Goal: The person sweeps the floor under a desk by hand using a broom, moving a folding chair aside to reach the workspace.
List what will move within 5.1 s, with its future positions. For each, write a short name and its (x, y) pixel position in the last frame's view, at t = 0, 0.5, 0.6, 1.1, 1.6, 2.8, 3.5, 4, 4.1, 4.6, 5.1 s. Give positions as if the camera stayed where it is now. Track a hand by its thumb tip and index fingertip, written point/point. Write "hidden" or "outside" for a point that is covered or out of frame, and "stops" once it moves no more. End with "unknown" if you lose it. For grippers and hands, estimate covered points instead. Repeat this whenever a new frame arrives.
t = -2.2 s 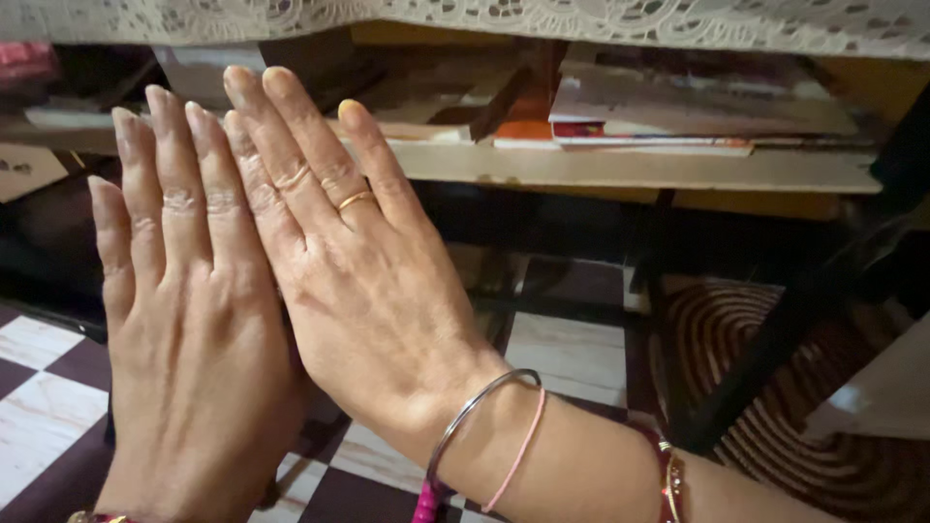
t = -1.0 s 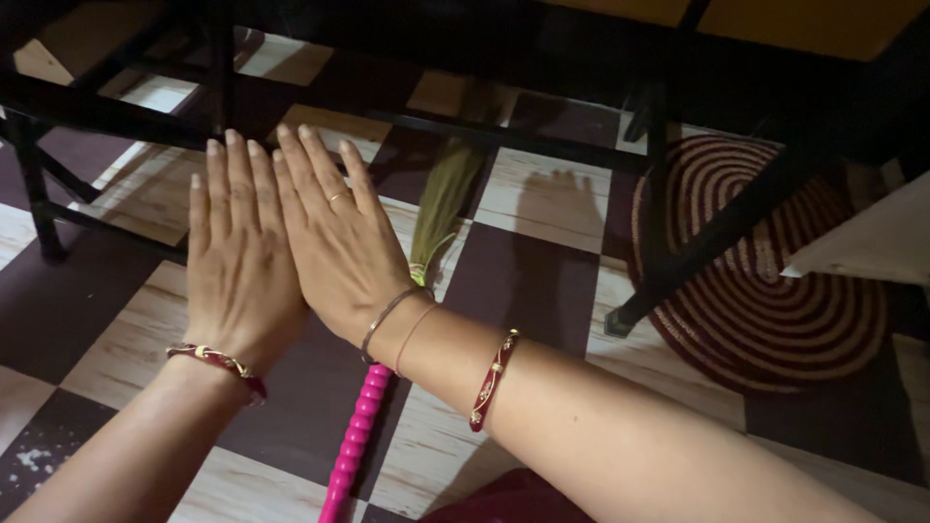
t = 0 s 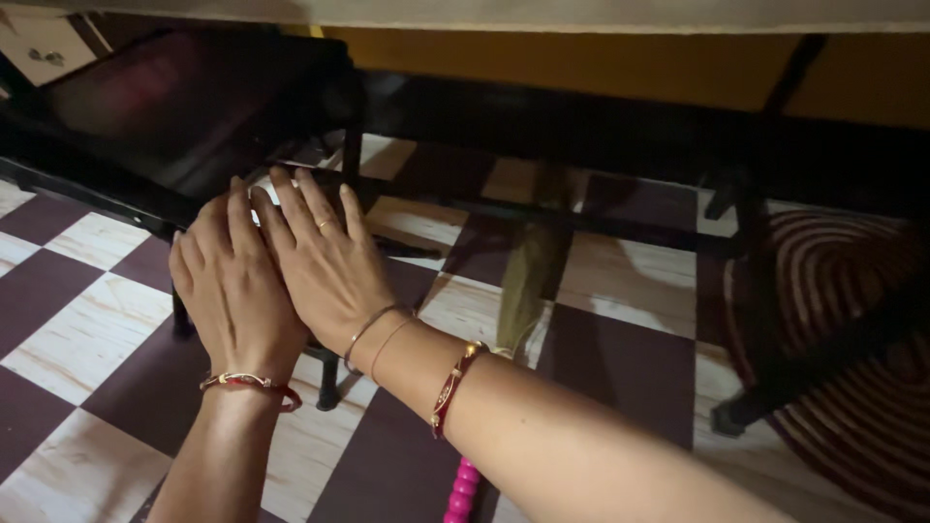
black folding chair: (182, 116) (182, 116) (182, 116) (160, 120) (82, 122) (117, 127) (133, 159) (75, 173) (70, 176) (73, 172) (23, 173)
left hand: (282, 244)/(234, 180) (257, 227)/(215, 234) (243, 219)/(184, 233) (236, 235)/(156, 208) (220, 242)/(129, 213) (144, 249)/(95, 223) (43, 309)/outside outside outside (167, 271)/(85, 224) (52, 290)/(17, 265)
right hand: (285, 252)/(263, 187) (269, 245)/(255, 176) (261, 251)/(241, 187) (260, 246)/(248, 189) (241, 252)/(218, 213) (193, 278)/(148, 232) (146, 318)/(81, 275) (177, 274)/(100, 220) (166, 261)/(100, 234) (175, 265)/(104, 238) (151, 293)/(111, 233)

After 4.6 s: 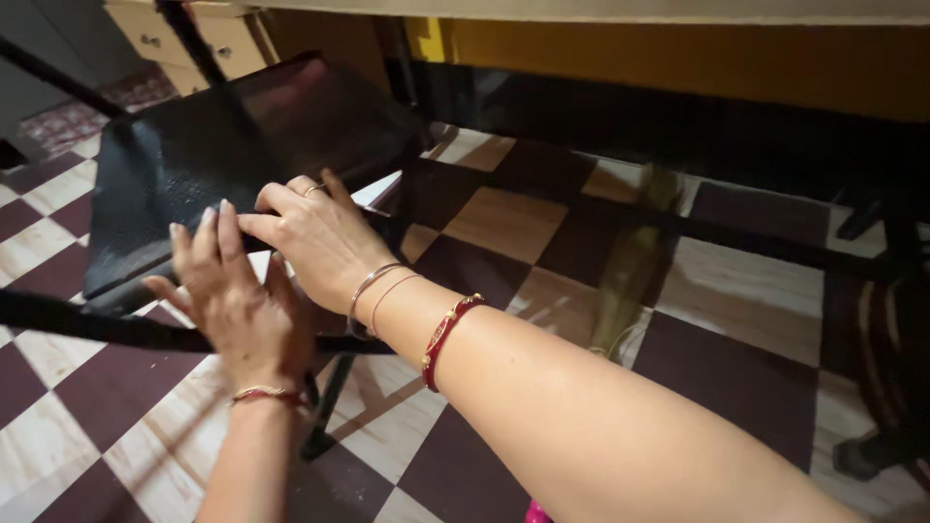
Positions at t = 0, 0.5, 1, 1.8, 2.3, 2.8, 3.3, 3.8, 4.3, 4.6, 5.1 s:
black folding chair: (240, 167) (212, 171) (214, 152) (177, 182) (132, 184) (90, 194) (33, 190) outside (49, 174) (18, 170) (342, 294)
left hand: (282, 252)/(226, 207) (200, 259)/(177, 237) (232, 285)/(160, 277) (195, 308)/(132, 299) (113, 337)/(38, 325) (163, 341)/(94, 269) (153, 301)/(98, 253) (160, 296)/(102, 250) (141, 273)/(106, 233) (123, 260)/(86, 215) (161, 270)/(116, 220)
right hand: (288, 247)/(238, 219) (268, 269)/(244, 216) (241, 281)/(206, 236) (210, 292)/(171, 240) (116, 299)/(66, 265) (161, 293)/(131, 217) (149, 306)/(149, 217) (160, 285)/(134, 201) (168, 249)/(132, 188) (140, 245)/(103, 182) (165, 284)/(134, 216)

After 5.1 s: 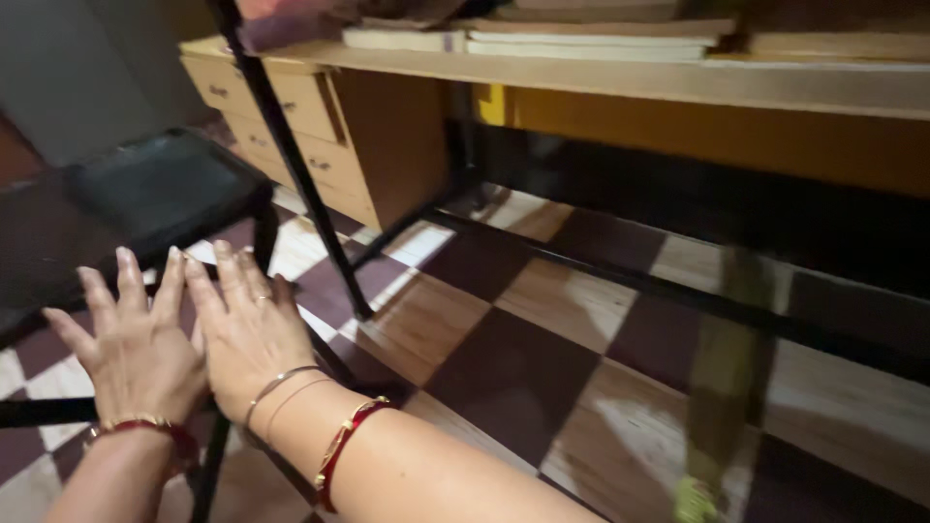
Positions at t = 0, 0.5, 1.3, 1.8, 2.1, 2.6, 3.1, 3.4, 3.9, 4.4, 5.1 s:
grass broom with pink handle: (696, 498) (696, 498) (696, 498) (696, 498) (696, 498) (708, 461) (703, 411) (677, 401) (656, 377) (606, 397) (642, 378)
left hand: (210, 313)/(174, 253) (352, 371)/(353, 319) outside/(486, 470) outside outside outside (485, 518)/(480, 484) (463, 483)/(465, 473) (479, 502)/(481, 476) outside/(542, 491) outside/(565, 498)
right hand: (213, 335)/(194, 255) (376, 414)/(377, 341) outside/(511, 487) outside outside outside (519, 496)/(568, 470) (490, 476)/(557, 459) (498, 481)/(560, 451) (520, 475)/(556, 453) (523, 483)/(547, 462)

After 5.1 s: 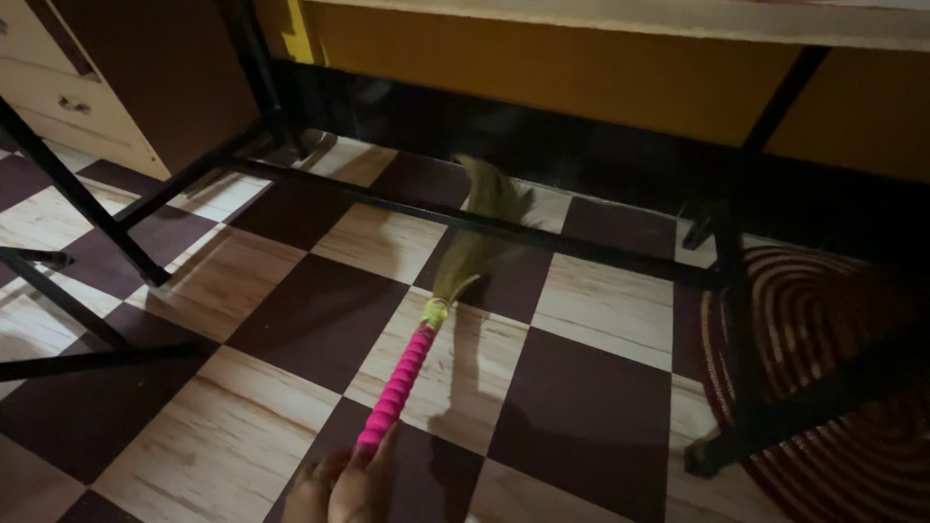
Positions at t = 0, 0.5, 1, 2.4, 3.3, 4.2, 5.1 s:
grass broom with pink handle: (434, 312) (389, 309) (389, 286) (383, 288) (345, 329) (344, 329) (354, 309)
left hand: (389, 473)/(398, 436) (318, 474)/(311, 451) (340, 472)/(325, 437) (327, 378)/(335, 376) (325, 379)/(329, 375) (324, 381)/(323, 375) (369, 387)/(342, 353)
right hand: (348, 433)/(376, 408) (332, 430)/(357, 404) (343, 433)/(372, 400) (352, 390)/(383, 367) (372, 443)/(386, 410) (374, 453)/(383, 412) (365, 428)/(370, 405)

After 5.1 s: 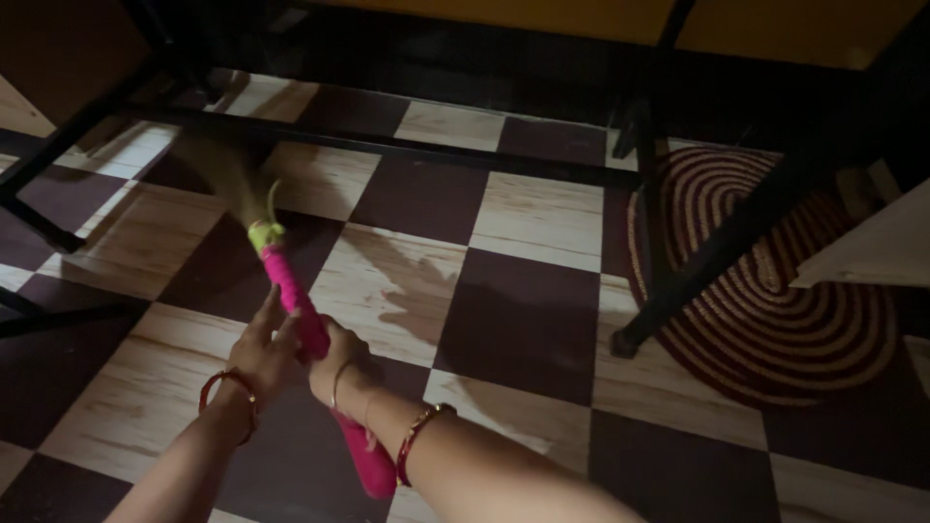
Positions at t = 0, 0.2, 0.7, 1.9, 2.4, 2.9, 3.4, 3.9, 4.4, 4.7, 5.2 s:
grass broom with pink handle: (266, 235) (349, 223) (277, 273) (274, 280) (353, 234) (267, 248) (367, 230) (311, 239) (345, 263) (277, 259) (350, 256)
left hand: (301, 315)/(271, 288) (297, 331)/(268, 299) (294, 316)/(266, 288) (301, 310)/(280, 283) (297, 316)/(273, 288) (312, 321)/(283, 282) (315, 322)/(287, 287) (331, 315)/(303, 279) (328, 314)/(300, 280) (318, 314)/(292, 282) (311, 326)/(284, 295)
right hand: (299, 350)/(303, 330) (344, 351)/(364, 318) (335, 396)/(334, 351) (343, 397)/(343, 358) (372, 360)/(396, 319) (312, 365)/(317, 338) (370, 323)/(386, 313) (334, 348)/(352, 343) (368, 380)/(386, 351) (315, 373)/(345, 345) (363, 346)/(385, 330)

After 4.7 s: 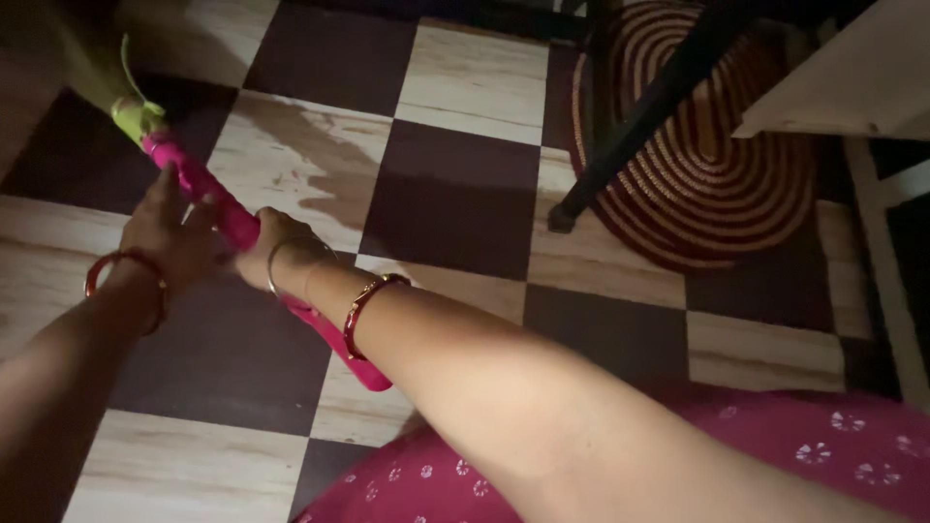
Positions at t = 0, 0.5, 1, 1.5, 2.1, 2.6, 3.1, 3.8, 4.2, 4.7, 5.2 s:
grass broom with pink handle: (138, 119) (245, 117) (144, 157) (264, 113) (156, 151) (310, 110) (185, 170) (323, 105) (291, 97) (298, 94) (230, 95)
left hand: (217, 195)/(174, 156) (209, 209)/(165, 172) (210, 200)/(172, 164) (212, 195)/(163, 155) (215, 196)/(176, 160) (231, 198)/(191, 153) (246, 199)/(214, 157) (268, 186)/(235, 137) (291, 181)/(258, 133) (269, 176)/(233, 133) (253, 187)/(218, 144)
right hand: (226, 264)/(260, 232) (282, 230)/(308, 212) (260, 264)/(262, 234) (300, 238)/(318, 225) (260, 271)/(273, 244) (324, 240)/(335, 226) (272, 286)/(278, 257) (328, 241)/(347, 235) (320, 243)/(337, 226) (316, 227)/(332, 219) (279, 229)/(298, 213)

